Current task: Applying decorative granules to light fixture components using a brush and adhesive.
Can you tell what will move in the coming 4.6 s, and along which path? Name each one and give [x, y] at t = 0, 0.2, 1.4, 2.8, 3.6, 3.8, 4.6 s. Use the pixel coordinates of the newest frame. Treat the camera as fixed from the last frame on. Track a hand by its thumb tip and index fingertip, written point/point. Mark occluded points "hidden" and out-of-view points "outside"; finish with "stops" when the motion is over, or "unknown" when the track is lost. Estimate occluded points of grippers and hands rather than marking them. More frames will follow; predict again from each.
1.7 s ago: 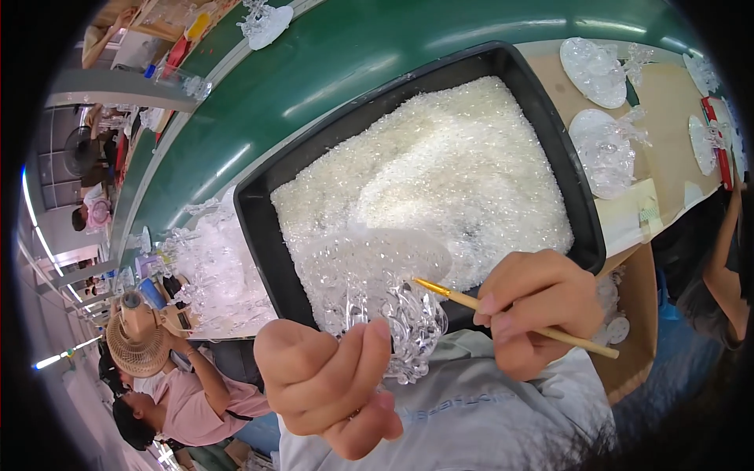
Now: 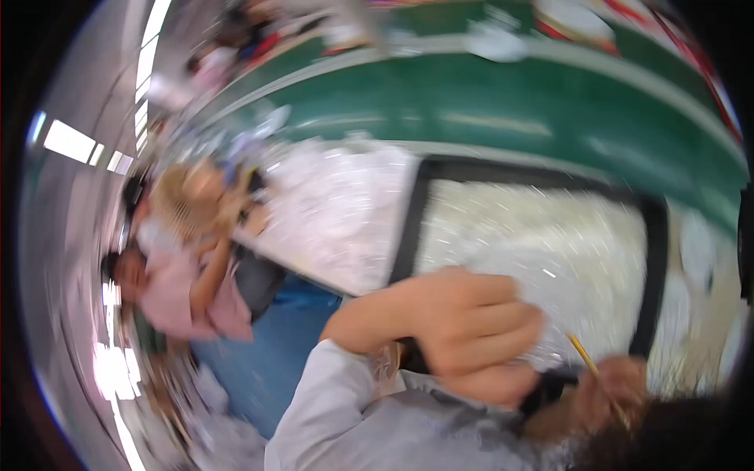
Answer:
thin wooden paintbrush: [596, 377] hidden hidden [524, 361] [560, 364] [548, 357] [537, 340]
clear ornament on round base: [530, 306] [488, 335] [500, 294] [516, 272] [525, 273] [530, 277] [521, 285]
left hand: [502, 405]/[502, 369] [561, 308]/[536, 287] [557, 208]/[536, 173] [524, 226]/[500, 221] [516, 229]/[497, 225] [514, 231]/[495, 219] [519, 215]/[508, 211]
right hand: [582, 396]/[592, 385] [617, 379]/[619, 367] [587, 336]/[604, 330] [503, 352]/[516, 349] [534, 360]/[549, 358] [537, 348]/[545, 346] [523, 329]/[533, 324]

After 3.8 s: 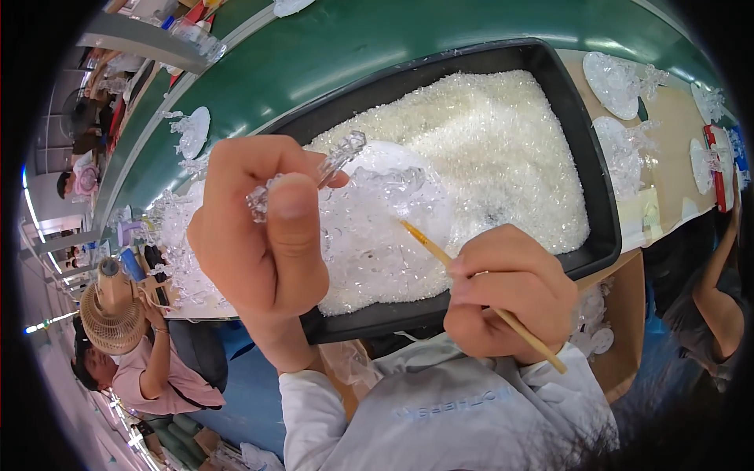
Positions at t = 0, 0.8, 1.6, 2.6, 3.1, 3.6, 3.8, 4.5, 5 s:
thin wooden paintbrush: [483, 297] [456, 281] [497, 322] [482, 330] [484, 299] [465, 296] [540, 310] hidden hidden
clear ornament on round base: [377, 212] [356, 239] [298, 218] [338, 263] [211, 243] [253, 232] [303, 248] [652, 60] outside
clear ornament on round base: [192, 131] [192, 131] [192, 131] [192, 131] [192, 131] [192, 131] [192, 131] [192, 131] [366, 6]
left hand: [292, 167]/[299, 164] [282, 143]/[305, 145] [277, 238]/[274, 203] [172, 308]/[191, 254] [215, 233]/[236, 208] [274, 201]/[275, 199] [317, 183]/[304, 192] outside outside
right hand: [463, 289]/[468, 286] [435, 272]/[436, 266] [472, 319]/[485, 318] [464, 362]/[470, 342] [470, 323]/[486, 306] [440, 299]/[451, 298] [539, 331]/[541, 317] unknown

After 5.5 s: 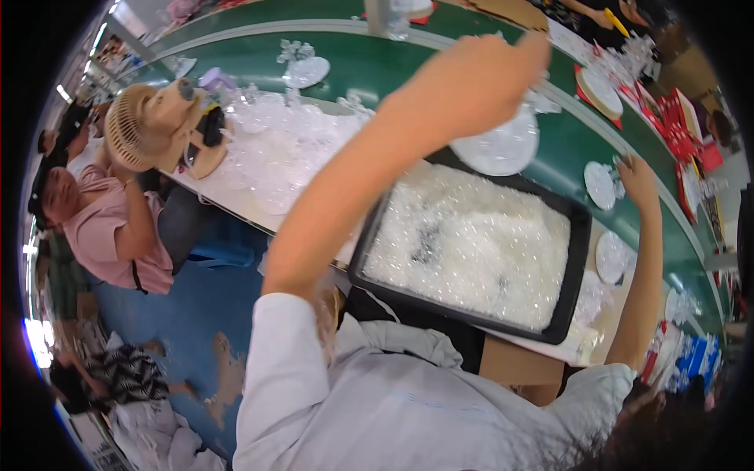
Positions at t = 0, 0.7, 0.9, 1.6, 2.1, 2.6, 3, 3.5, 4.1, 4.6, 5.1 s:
thin wooden paintbrush: hidden [522, 257] [543, 275] [484, 306] [465, 231] [535, 283] [532, 307] [549, 282] [237, 74] [358, 64] [489, 86]
clear ornament on round base: [604, 184] [618, 204] [618, 204] [618, 204] [618, 204] [618, 204] [618, 204] hidden hidden hidden hidden
clear ornament on round base: [500, 137] [455, 235] [446, 241] [457, 251] [438, 242] [494, 220] [510, 232] [510, 213] [258, 110] [264, 121] [257, 119]
left hand: [520, 79]/[524, 63] [451, 210]/[461, 193] [443, 209]/[466, 203] [458, 247]/[443, 227] [442, 204]/[425, 201] [469, 183]/[473, 166] [486, 212]/[493, 178] [447, 229]/[453, 174] [354, 217]/[351, 193] [351, 220]/[357, 206] [381, 227]/[390, 210]
right hand: [620, 162]/[625, 162] [518, 256]/[512, 251] [533, 281]/[525, 275] [505, 303]/[483, 298] [461, 247]/[466, 232] [533, 247]/[524, 246] [540, 266]/[531, 253] [550, 241]/[538, 239] [256, 87]/[263, 88] [249, 102]/[247, 99] [495, 91]/[479, 74]

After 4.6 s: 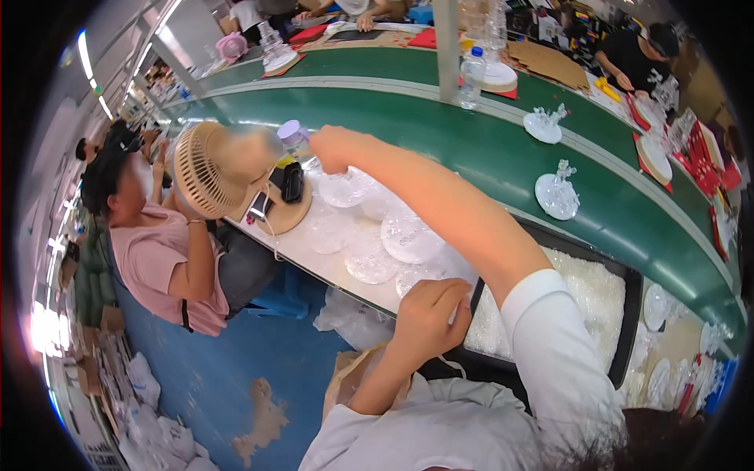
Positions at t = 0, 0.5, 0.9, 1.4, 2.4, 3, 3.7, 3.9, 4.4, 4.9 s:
thin wooden paintbrush: [454, 142] [562, 165] [617, 184] [611, 317] [560, 334] [579, 355] [587, 350] [589, 351] stops
clear ornament on round base: [557, 193] [557, 193] [635, 222] [598, 312] [565, 322] [596, 311] [614, 314] [613, 313] [595, 301] [583, 298]
left hand: [459, 299]/[468, 287] [484, 305]/[493, 290] [529, 317]/[541, 285] [535, 313]/[551, 269] [527, 347]/[539, 325] [557, 280]/[557, 267] [544, 282]/[552, 261] [557, 283]/[557, 241] [541, 281]/[536, 257] [528, 287]/[533, 267]
right hand: [334, 166]/[330, 161] [560, 164]/[545, 146] [619, 184]/[620, 181] [612, 315]/[621, 322] [562, 339]/[570, 338] [579, 324]/[572, 321] [590, 318]/[580, 322] [592, 319]/[580, 324] [591, 321]/[579, 330] [594, 325]/[582, 330]

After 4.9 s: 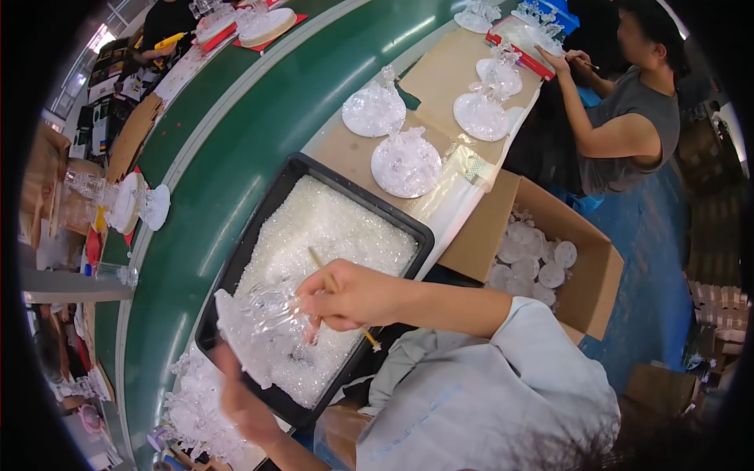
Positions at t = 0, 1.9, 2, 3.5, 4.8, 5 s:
thin wooden paintbrush: [344, 299] [410, 121] [406, 116] [334, 249] [331, 324] [331, 332]
clear ornament on round base: [257, 330] [279, 315] [276, 316] [263, 321] [263, 329] [262, 330]
left hand: [242, 376]/[237, 342] [306, 327]/[251, 317] [306, 325]/[251, 315] [253, 333]/[229, 321] [256, 341]/[233, 334] [256, 341]/[232, 336]
right hand: [301, 308]/[305, 323] [416, 142]/[402, 132] [410, 133]/[398, 123] [346, 176]/[300, 229] [327, 328]/[311, 323] [326, 334]/[310, 327]

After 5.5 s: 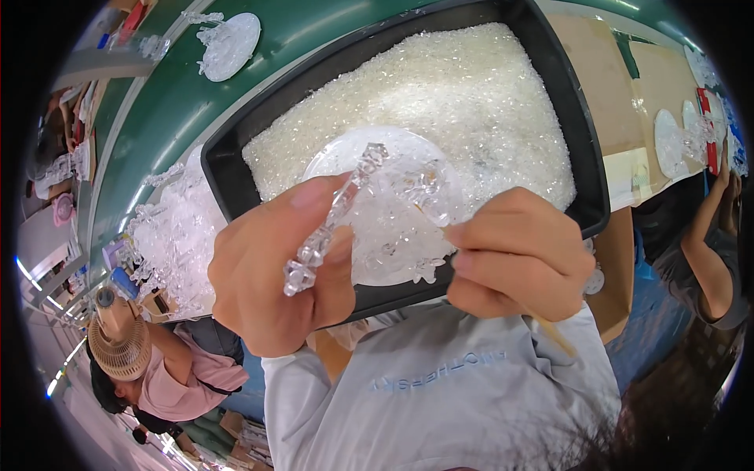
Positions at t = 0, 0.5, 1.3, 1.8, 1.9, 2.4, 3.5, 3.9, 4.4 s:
thin wooden paintbrush: [492, 278] [513, 277] [543, 269] [544, 274] [532, 278] [543, 266] [510, 305] [499, 296] [498, 298]
clear ornament on round base: [379, 207] [368, 203] [383, 258] [381, 259] [379, 261] [403, 234] [373, 229] [385, 229] [380, 227]
left hand: [344, 211]/[310, 192] [328, 272]/[311, 280] [392, 345]/[426, 375] [395, 362]/[427, 369] [395, 372]/[421, 363] [364, 335]/[398, 336] [325, 246]/[289, 245] [322, 256]/[268, 261] [321, 253]/[281, 263]
right hand: [455, 254]/[467, 249] [473, 267]/[500, 260] [504, 287]/[531, 278] [499, 295]/[526, 281] [501, 294]/[527, 283] [514, 274]/[535, 267] [475, 307]/[496, 301] [465, 297]/[485, 290] [463, 299]/[481, 290]

